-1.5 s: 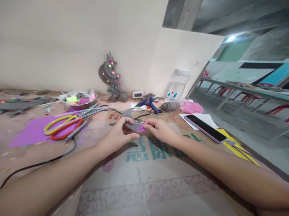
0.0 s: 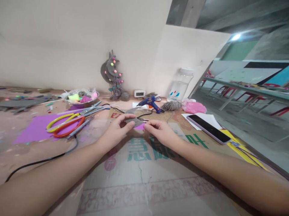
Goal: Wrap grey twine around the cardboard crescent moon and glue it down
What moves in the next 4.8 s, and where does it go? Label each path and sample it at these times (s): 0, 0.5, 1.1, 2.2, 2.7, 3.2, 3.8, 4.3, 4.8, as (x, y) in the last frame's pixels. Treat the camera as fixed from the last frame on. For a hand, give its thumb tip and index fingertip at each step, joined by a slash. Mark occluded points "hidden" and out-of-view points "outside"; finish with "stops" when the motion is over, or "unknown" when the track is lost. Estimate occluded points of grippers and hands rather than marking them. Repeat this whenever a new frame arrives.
twine-wrapped crescent moon: (134, 119) (135, 119) (135, 118) (137, 121) (136, 120) (138, 122) (137, 125) (141, 119) (139, 121)
right hand: (144, 126)/(147, 133) (145, 124)/(149, 131) (145, 124)/(148, 131) (142, 127)/(144, 132) (147, 119)/(142, 122) (141, 127)/(144, 133) (139, 133)/(144, 136) (142, 125)/(148, 131) (140, 129)/(145, 134)

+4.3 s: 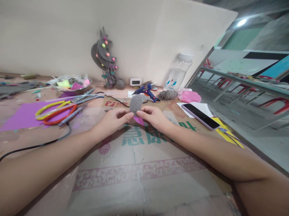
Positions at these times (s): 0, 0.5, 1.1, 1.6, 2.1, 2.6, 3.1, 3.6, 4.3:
twine-wrapped crescent moon: (136, 105) (134, 107) (134, 106) (134, 104) (134, 106) (133, 104) (133, 106) (132, 106) (130, 103)
left hand: (134, 114)/(133, 120) (133, 113)/(131, 121) (131, 110)/(132, 120) (131, 111)/(128, 118) (132, 113)/(129, 118) (132, 112)/(129, 117) (131, 110)/(129, 118) (131, 111)/(126, 119) (128, 107)/(124, 116)
right hand: (137, 112)/(142, 118) (135, 115)/(140, 121) (134, 118)/(138, 120) (137, 113)/(139, 116) (135, 112)/(139, 117) (136, 113)/(139, 115) (138, 111)/(141, 118) (135, 116)/(138, 119) (145, 101)/(148, 113)

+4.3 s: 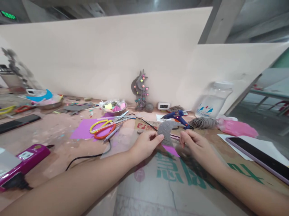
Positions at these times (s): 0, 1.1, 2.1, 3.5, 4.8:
twine-wrapped crescent moon: (165, 131) (169, 135) (167, 144) (170, 140) (166, 136)
left hand: (164, 135)/(158, 143) (168, 140)/(166, 148) (168, 141)/(165, 147) (165, 141)/(165, 138) (165, 135)/(164, 141)
right hand: (182, 132)/(185, 144) (177, 138)/(177, 146) (171, 148)/(175, 154) (173, 144)/(175, 149) (177, 138)/(174, 138)

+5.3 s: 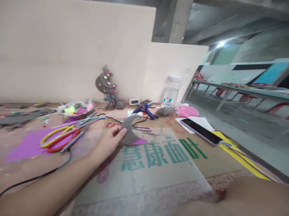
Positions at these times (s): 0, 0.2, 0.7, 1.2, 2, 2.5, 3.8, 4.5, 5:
twine-wrapped crescent moon: (128, 131) (128, 131) (125, 130) (123, 130) (125, 129) (119, 123) (117, 121) stops
blue hot glue gun: (144, 110) (144, 110) (144, 110) (144, 110) (144, 110) (144, 110) (145, 107) (148, 125) (147, 129)
left hand: (127, 129)/(125, 135) (127, 129)/(125, 135) (123, 127)/(124, 133) (121, 127)/(121, 133) (125, 128)/(125, 130) (126, 130)/(124, 125) (123, 125)/(122, 123) stops

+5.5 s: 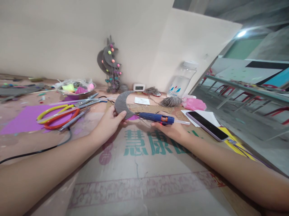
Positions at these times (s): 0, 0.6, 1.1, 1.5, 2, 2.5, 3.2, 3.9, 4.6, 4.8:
twine-wrapped crescent moon: (121, 105) (121, 105) (121, 105) (122, 106) (122, 105) (123, 106) (128, 111) (123, 104) (124, 113) (125, 113)
blue hot glue gun: (156, 118) (155, 118) (164, 101) (148, 96) stops
left hand: (128, 112)/(128, 107) (129, 112)/(128, 107) (129, 111)/(128, 107) (130, 111)/(128, 107) (130, 112)/(128, 108) (131, 112)/(129, 109) (134, 118)/(132, 115) (131, 112)/(130, 111) (129, 112)/(126, 121) (130, 114)/(128, 121)

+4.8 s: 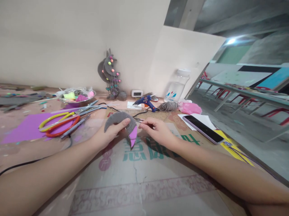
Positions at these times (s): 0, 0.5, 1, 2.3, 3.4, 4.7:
blue hot glue gun: (147, 101) (147, 101) (147, 101) (147, 101) (160, 107) (151, 134)
right hand: (142, 125)/(141, 129) (138, 125)/(139, 130) (136, 125)/(141, 133) (154, 107)/(155, 100) (153, 113)/(154, 118) (145, 141)/(152, 138)

